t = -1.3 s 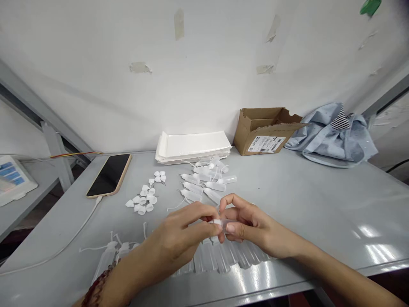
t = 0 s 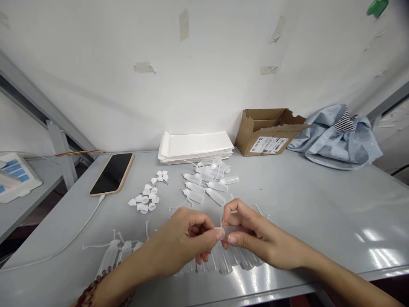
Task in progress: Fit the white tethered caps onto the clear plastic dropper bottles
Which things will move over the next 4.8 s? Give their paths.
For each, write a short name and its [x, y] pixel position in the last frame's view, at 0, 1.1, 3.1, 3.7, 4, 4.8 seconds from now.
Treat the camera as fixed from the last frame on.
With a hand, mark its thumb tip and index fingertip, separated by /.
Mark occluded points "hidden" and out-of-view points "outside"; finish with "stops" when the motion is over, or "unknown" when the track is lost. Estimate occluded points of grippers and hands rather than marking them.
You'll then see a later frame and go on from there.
clear plastic dropper bottle: hidden [274, 245] [265, 217] [224, 215] [224, 218] [218, 216]
left hand: [223, 236]/[214, 252] [154, 183]/[154, 188] unknown
right hand: [227, 236]/[228, 229] [252, 205]/[263, 216] [266, 217]/[261, 215] [228, 222]/[218, 208] [225, 225]/[218, 210] [226, 225]/[220, 219]

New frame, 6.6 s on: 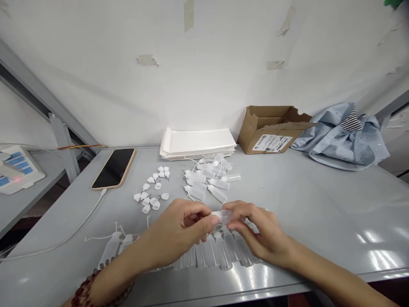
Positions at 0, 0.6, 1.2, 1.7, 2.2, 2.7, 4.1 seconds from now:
clear plastic dropper bottle: [224, 217] [226, 225] [228, 223] [233, 178] [229, 179] stops
clear plastic dropper bottle: [263, 246] [263, 246] [263, 246] [263, 246] [263, 246] [263, 246] [258, 213]
white needle-tip cap: [215, 217] [218, 220] [220, 222] [224, 179] hidden hidden hidden
left hand: [218, 219]/[213, 239] [219, 215]/[207, 242] [219, 229]/[214, 235] [175, 178]/[176, 179] [162, 197]/[166, 197] [161, 198]/[166, 200] [166, 193]/[166, 197]
right hand: [233, 223]/[233, 227] [238, 228]/[232, 239] [230, 225]/[237, 228] [239, 179]/[233, 176] [247, 182]/[247, 187] [265, 251]/[253, 226] [258, 217]/[254, 210]

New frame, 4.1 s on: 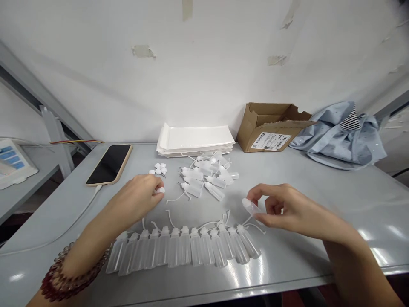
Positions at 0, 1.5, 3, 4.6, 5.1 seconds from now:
clear plastic dropper bottle: [254, 211] [217, 231] [219, 222] [216, 196] [217, 184]
white needle-tip cap: [160, 190] [208, 223] [210, 217] [205, 189] [206, 181]
left hand: [162, 190]/[162, 195] [213, 230]/[221, 222] [214, 221]/[202, 234] [203, 192]/[201, 197] unknown
right hand: [254, 215]/[251, 208] [221, 234]/[231, 221] [227, 227]/[229, 238] [223, 208]/[226, 201] [221, 187]/[226, 185]

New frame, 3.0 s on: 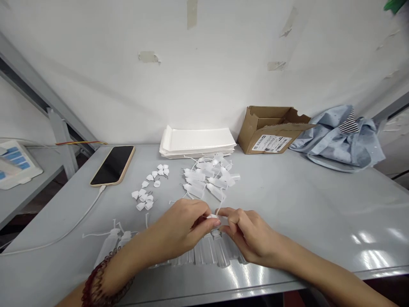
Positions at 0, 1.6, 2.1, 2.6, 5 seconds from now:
clear plastic dropper bottle: [222, 222] [219, 197] [219, 185] [216, 183] [216, 183]
clear plastic dropper bottle: [250, 243] [250, 243] [250, 243] [250, 243] [248, 231]
white needle-tip cap: [213, 217] [208, 190] [208, 182] stops
left hand: [217, 221]/[205, 234] [206, 192]/[204, 198] unknown
right hand: [230, 227]/[232, 238] [226, 208]/[229, 201] [223, 188]/[228, 186] [245, 211]/[256, 218] [252, 234]/[243, 228]

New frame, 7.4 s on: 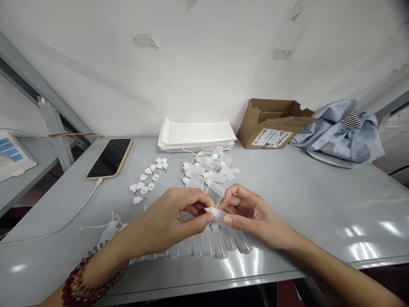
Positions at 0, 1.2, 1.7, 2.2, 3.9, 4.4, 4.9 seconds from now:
clear plastic dropper bottle: [221, 217] [229, 226] [226, 226] [238, 232] hidden hidden hidden
clear plastic dropper bottle: [241, 240] [241, 240] [241, 240] [241, 240] [241, 237] [240, 233] [245, 228]
white needle-tip cap: [210, 211] [219, 223] [218, 223] [227, 227] hidden hidden hidden
left hand: [214, 215]/[216, 219] [216, 228]/[217, 226] [216, 226]/[200, 238] [216, 233]/[214, 233] unknown
right hand: [223, 218]/[226, 208] [226, 228]/[247, 226] [223, 234]/[239, 236] [236, 235]/[246, 222] [239, 243]/[225, 219] [242, 240]/[239, 231] [250, 235]/[250, 235]

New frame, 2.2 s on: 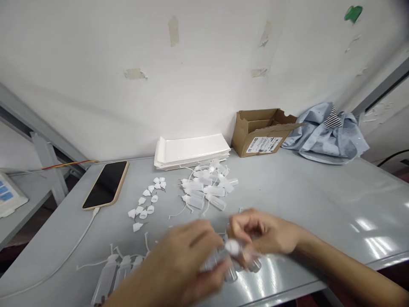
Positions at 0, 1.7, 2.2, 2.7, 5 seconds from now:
clear plastic dropper bottle: [253, 263] [248, 254] [247, 249] [252, 243] [215, 211]
right hand: [241, 256]/[250, 239] [247, 261]/[230, 235] [250, 256]/[245, 246] [258, 250]/[257, 250] [226, 219]/[219, 211]

